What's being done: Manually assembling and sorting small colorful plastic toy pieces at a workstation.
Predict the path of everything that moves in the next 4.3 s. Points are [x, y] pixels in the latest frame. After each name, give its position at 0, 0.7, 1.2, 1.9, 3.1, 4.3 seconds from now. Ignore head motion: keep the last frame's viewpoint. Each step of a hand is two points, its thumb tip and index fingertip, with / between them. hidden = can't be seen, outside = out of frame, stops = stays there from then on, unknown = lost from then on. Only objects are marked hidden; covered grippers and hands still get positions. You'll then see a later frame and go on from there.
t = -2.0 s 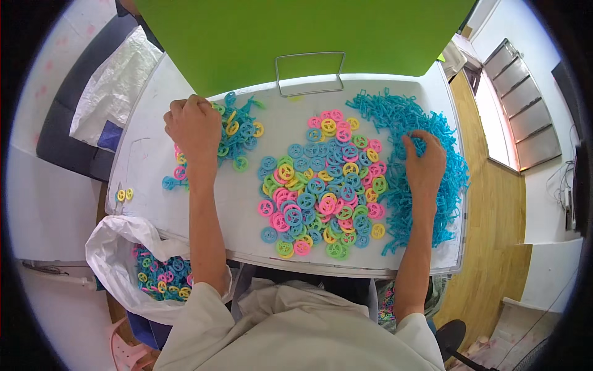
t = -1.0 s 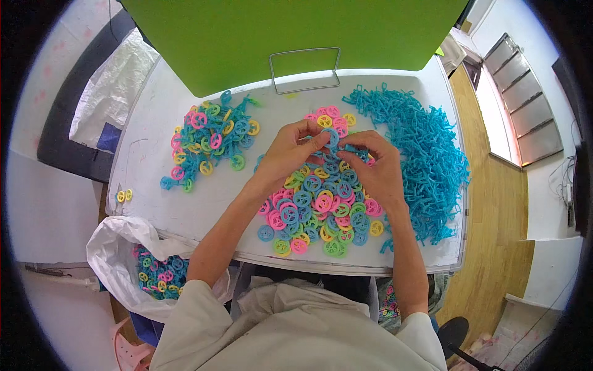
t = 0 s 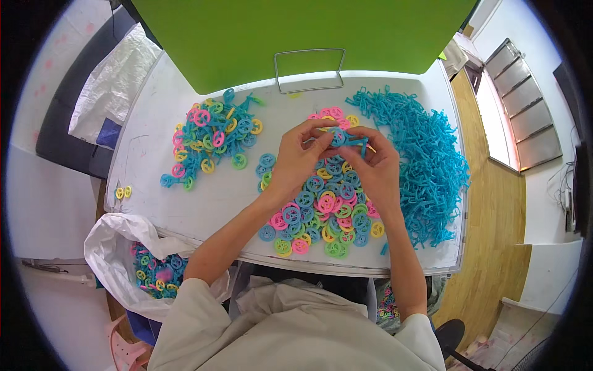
teal plastic toy frame: [357, 143] [355, 146] [359, 144] [393, 134] [353, 145] [354, 145]
blue plastic wheel: hidden hidden hidden [312, 133] [332, 141] [337, 138]
left hand: [332, 135]/[337, 130] [328, 135]/[328, 130] [332, 140]/[339, 131] [307, 141]/[308, 128] [325, 139]/[324, 138] [330, 140]/[333, 133]
right hand: [346, 147]/[350, 129] [341, 149]/[349, 132] [351, 153]/[352, 136] [384, 129]/[381, 120] [340, 149]/[342, 143] [346, 148]/[347, 144]

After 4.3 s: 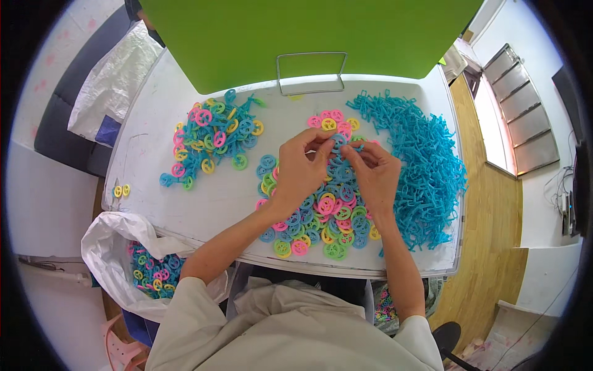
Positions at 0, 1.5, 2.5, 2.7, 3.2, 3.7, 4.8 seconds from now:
teal plastic toy frame: [355, 148] [357, 149] [214, 97] hidden hidden hidden hidden
blue plastic wheel: [338, 141] [340, 142] [206, 90] hidden hidden hidden hidden
blue plastic wheel: hidden hidden [314, 138] [314, 138] [316, 132] [330, 141] [335, 143]
teal plastic toy frame: hidden hidden hidden hidden hidden [397, 145] [357, 150]
left hand: [332, 142]/[334, 136] [336, 145]/[336, 135] [202, 88]/[210, 80] [228, 95]/[233, 82] [315, 140]/[313, 127] [329, 141]/[328, 134] [333, 139]/[338, 139]
right hand: [346, 151]/[348, 147] [349, 149]/[351, 146] [401, 155]/[402, 139] [401, 159]/[399, 143] [400, 161]/[401, 147] [396, 151]/[398, 139] [348, 156]/[353, 140]

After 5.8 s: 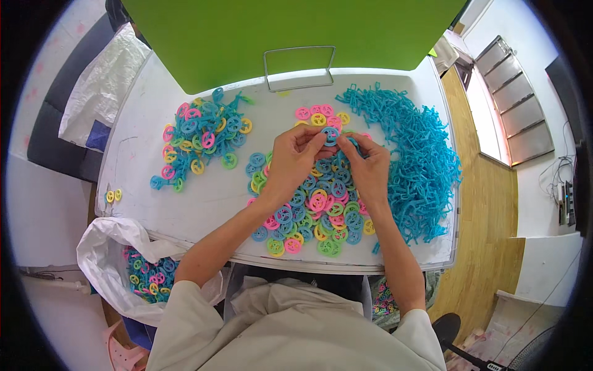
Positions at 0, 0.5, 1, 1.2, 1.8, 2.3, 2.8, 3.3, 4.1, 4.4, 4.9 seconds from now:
blue plastic wheel: [330, 136] [330, 138] [327, 136] [311, 132] [307, 130] [299, 125] [326, 148] hidden hidden hidden hidden
teal plastic toy frame: [352, 142] [354, 145] [348, 141] [339, 143] [338, 139] [321, 134] [332, 158] [368, 134] [348, 151] [347, 142] [347, 141]
blue plastic wheel: hidden hidden hidden hidden hidden hidden hidden [323, 151] [324, 145] [327, 141] [326, 139]
left hand: [325, 135]/[330, 130] [324, 139]/[326, 136] [326, 135]/[328, 129] [322, 134]/[324, 129] [318, 132]/[321, 124] [312, 125]/[311, 117] [323, 131]/[327, 131] [324, 152]/[330, 142] [321, 142]/[322, 142] [323, 140]/[326, 136] [321, 132]/[329, 127]
right hand: [340, 141]/[340, 138] [340, 140]/[340, 137] [339, 142]/[343, 134] [336, 146]/[338, 130] [343, 149]/[336, 142] [349, 157]/[341, 143] [343, 156]/[335, 137] [356, 139]/[356, 128] [344, 158]/[341, 148] [341, 151]/[342, 141] [340, 149]/[342, 137]

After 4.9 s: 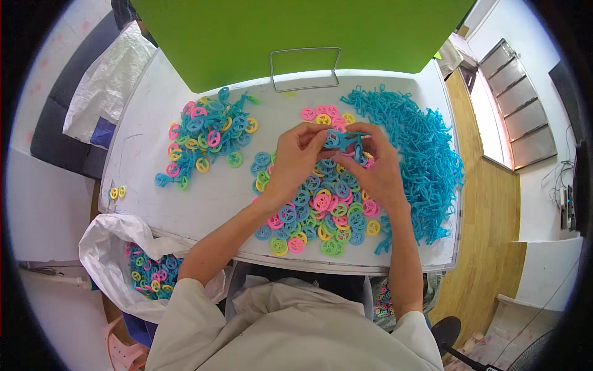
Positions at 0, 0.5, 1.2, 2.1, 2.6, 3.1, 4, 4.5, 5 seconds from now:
blue plastic wheel: [332, 139] [335, 139] [327, 138] [199, 116] stops
blue plastic wheel: hidden hidden hidden [325, 141] [330, 138] [337, 140] [326, 138] [330, 138] [334, 136]
teal plastic toy frame: hidden hidden hidden [389, 154] [405, 141] [359, 140] [347, 142] [350, 146] [355, 145]
left hand: [327, 132]/[334, 128] [330, 134]/[336, 129] [327, 131]/[333, 127] [318, 147]/[319, 134] [329, 134]/[328, 133] [335, 134]/[338, 133] [326, 135]/[327, 136] [329, 135]/[331, 124] [327, 134]/[331, 125]
right hand: [346, 150]/[348, 138] [346, 146]/[350, 136] [349, 148]/[347, 140] [389, 161]/[388, 150] [400, 145]/[405, 139] [351, 146]/[350, 136] [339, 147]/[339, 140] [343, 144]/[345, 133] [341, 145]/[342, 140]

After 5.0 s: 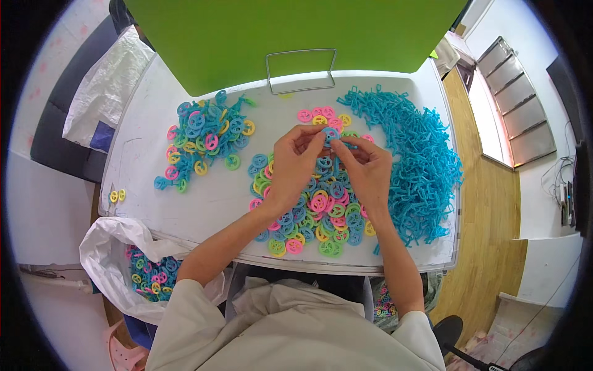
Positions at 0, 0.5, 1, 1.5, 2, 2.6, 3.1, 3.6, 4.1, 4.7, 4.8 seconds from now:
blue plastic wheel: [330, 137] [332, 139] [335, 144] [331, 137] [331, 142] [332, 142] [331, 141] [331, 140] [349, 140] [367, 148] [369, 145]
teal plastic toy frame: [350, 146] [348, 144] [349, 144] [351, 143] [350, 144] [352, 145] [351, 145] [349, 143] [352, 121] [356, 132] [359, 132]
left hand: [323, 135]/[326, 126] [326, 139]/[329, 128] [327, 140]/[332, 134] [327, 138]/[329, 132] [326, 137]/[329, 129] [329, 143]/[335, 132] [325, 143]/[330, 131] [324, 143]/[330, 131] [333, 148]/[340, 130] [322, 153]/[325, 140] [321, 152]/[327, 138]
right hand: [337, 146]/[338, 142] [339, 149]/[342, 139] [343, 143]/[344, 140] [339, 144]/[340, 138] [343, 148]/[344, 141] [342, 150]/[343, 143] [338, 146]/[338, 141] [341, 146]/[343, 140] [363, 130]/[358, 120] [376, 128]/[365, 128] [375, 127]/[365, 127]

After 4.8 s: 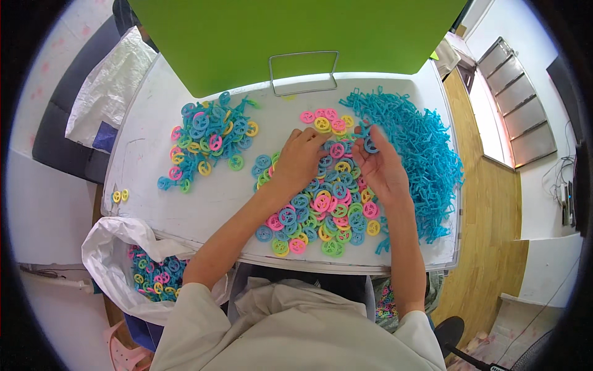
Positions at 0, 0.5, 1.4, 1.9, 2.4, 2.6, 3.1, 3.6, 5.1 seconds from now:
blue plastic wheel: [371, 146] [357, 152] [367, 146] [364, 149] [359, 152] [359, 150] hidden hidden hidden
teal plastic toy frame: [360, 133] [346, 146] [352, 138] [350, 141] [345, 148] [349, 139] [349, 140] [347, 141] hidden
left hand: [323, 153]/[329, 139] [325, 155]/[328, 142] [328, 148]/[322, 139] [324, 138]/[325, 133] [320, 144]/[323, 139] [327, 142]/[327, 135] [327, 137]/[331, 128] [327, 138]/[331, 131] [288, 144]/[286, 132]
right hand: [376, 129]/[367, 128] [342, 151]/[347, 146] [350, 142]/[351, 140] [348, 148]/[349, 143] [343, 155]/[340, 146] [340, 151]/[339, 143] [339, 148]/[342, 132] [341, 147]/[347, 132] [403, 139]/[402, 114]

